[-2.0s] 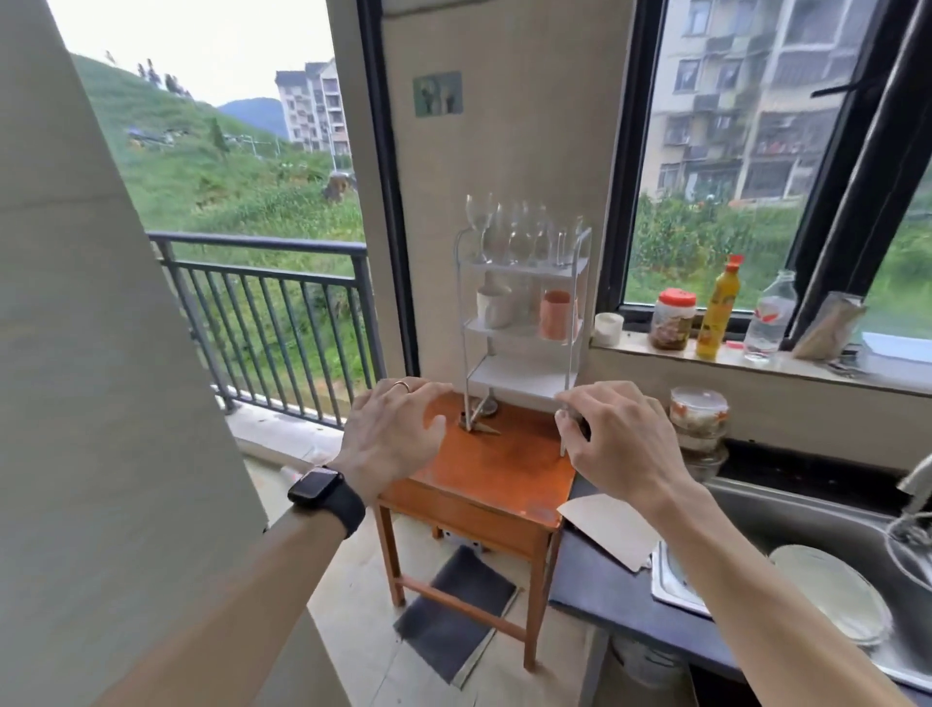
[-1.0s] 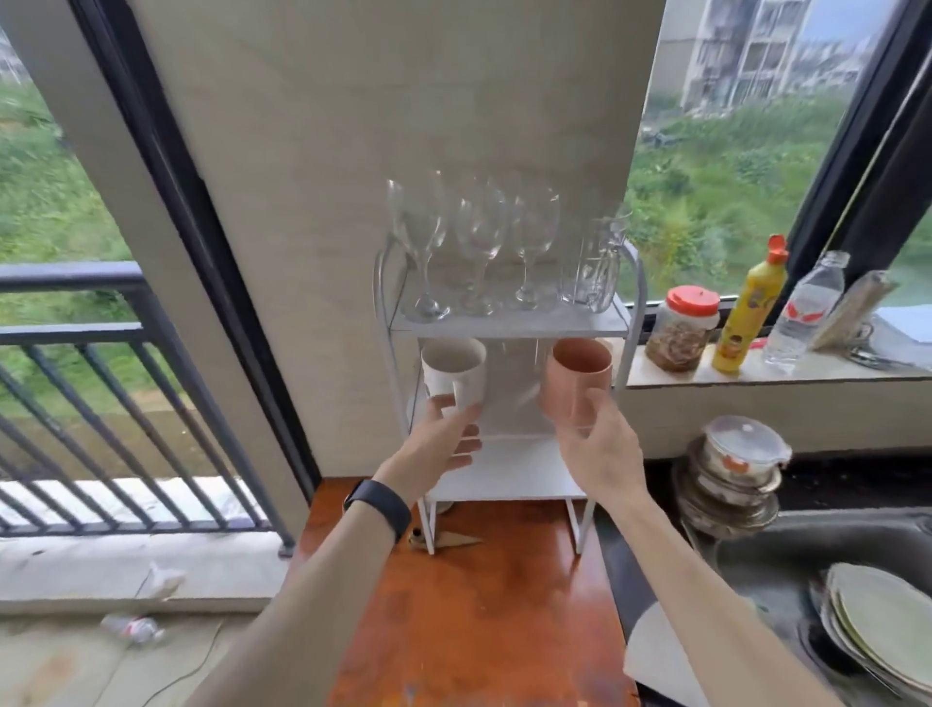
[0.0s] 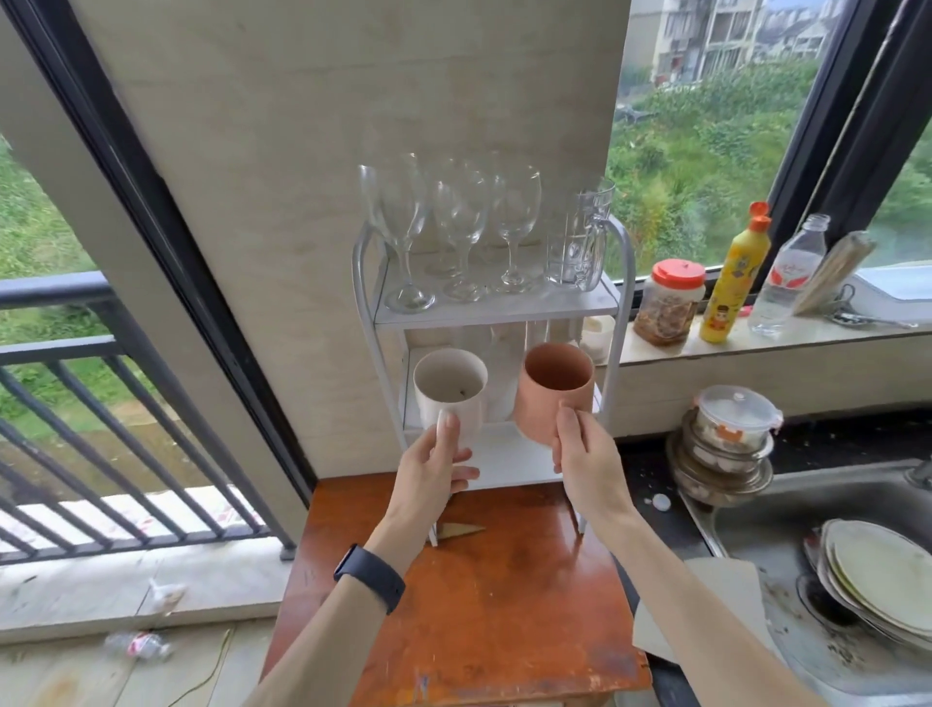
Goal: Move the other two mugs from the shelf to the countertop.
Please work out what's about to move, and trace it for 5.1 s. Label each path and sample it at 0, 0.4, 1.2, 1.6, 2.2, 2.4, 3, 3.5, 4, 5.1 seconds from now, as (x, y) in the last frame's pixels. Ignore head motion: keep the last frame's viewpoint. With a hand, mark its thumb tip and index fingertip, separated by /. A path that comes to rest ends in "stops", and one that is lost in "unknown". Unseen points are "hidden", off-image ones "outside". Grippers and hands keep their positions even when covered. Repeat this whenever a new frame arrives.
white mug: (450, 391) (543, 454) hidden hidden hidden hidden hidden hidden hidden hidden
salmon pink mug: (555, 392) (627, 487) hidden hidden hidden hidden hidden hidden hidden hidden
left hand: (453, 413)/(457, 414) (550, 499)/(564, 507) unknown
right hand: (562, 407)/(553, 440) (643, 519)/(633, 554) unknown

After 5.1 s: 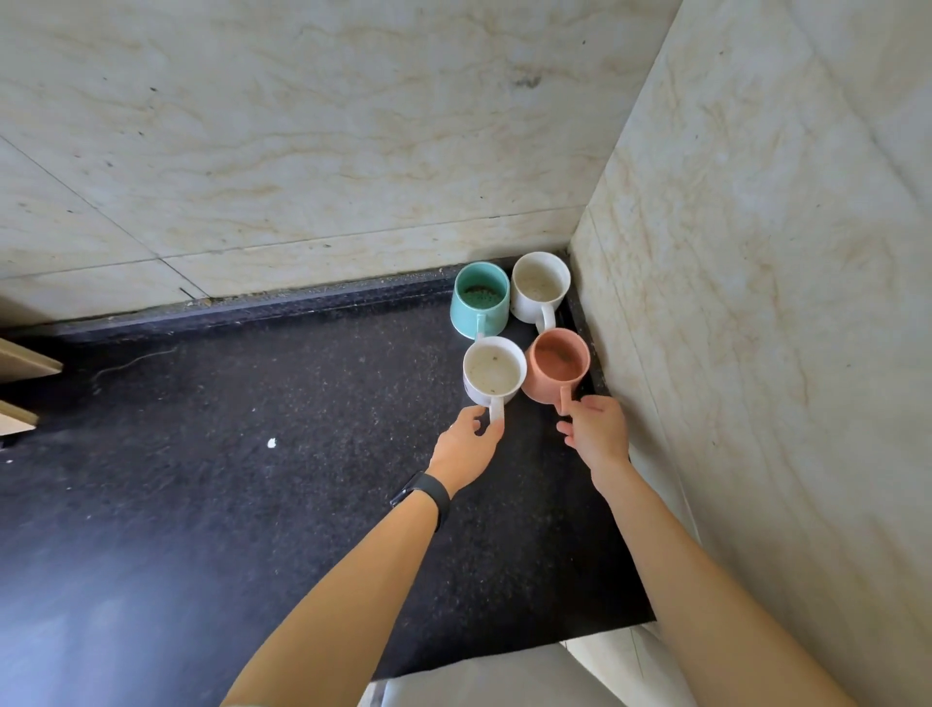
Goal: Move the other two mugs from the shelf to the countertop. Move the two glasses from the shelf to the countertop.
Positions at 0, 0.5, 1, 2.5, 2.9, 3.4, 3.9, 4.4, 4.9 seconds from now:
left hand: (500, 416)/(482, 408) (352, 419)/(342, 373) outside unknown
right hand: (566, 394)/(571, 401) (477, 397)/(471, 406) outside unknown

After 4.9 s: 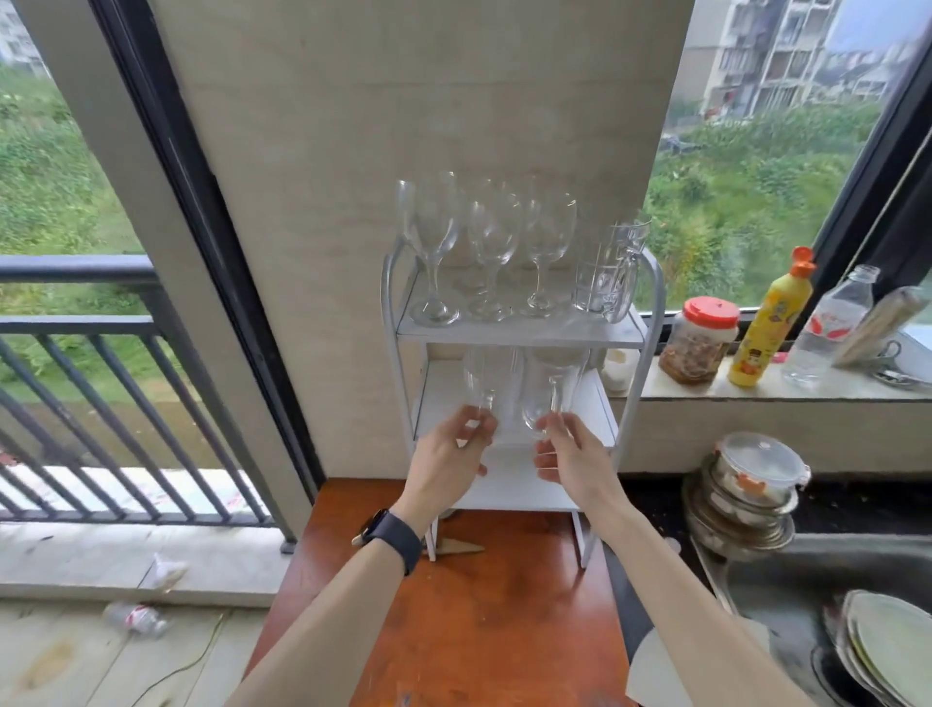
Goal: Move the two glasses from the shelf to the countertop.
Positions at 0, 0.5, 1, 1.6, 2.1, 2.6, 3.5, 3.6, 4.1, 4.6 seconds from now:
ribbed glass cup: (491, 382) (495, 372) (507, 411) outside hidden hidden hidden hidden hidden hidden
smooth glass cup: (550, 386) (557, 377) (571, 416) outside hidden hidden hidden hidden hidden hidden
left hand: (490, 420)/(495, 421) (511, 390)/(526, 423) (503, 441)/(504, 470) outside unknown
right hand: (551, 413)/(534, 428) (549, 382)/(530, 419) (579, 429)/(573, 477) outside unknown

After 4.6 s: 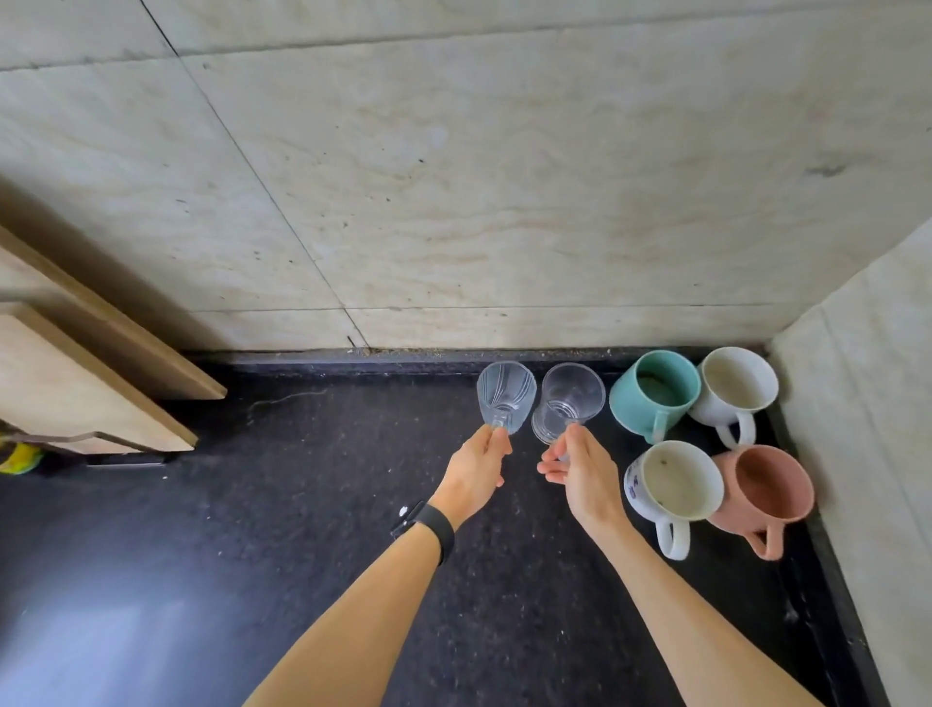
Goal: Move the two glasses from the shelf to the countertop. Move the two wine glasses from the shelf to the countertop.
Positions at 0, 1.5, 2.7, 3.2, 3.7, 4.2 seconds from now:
ribbed glass cup: (505, 396) (460, 446) hidden hidden hidden hidden
smooth glass cup: (568, 402) (588, 442) hidden hidden hidden hidden
left hand: (498, 431)/(507, 457) (257, 494)/(264, 448) unknown
right hand: (572, 430)/(555, 459) (415, 443)/(407, 426) unknown

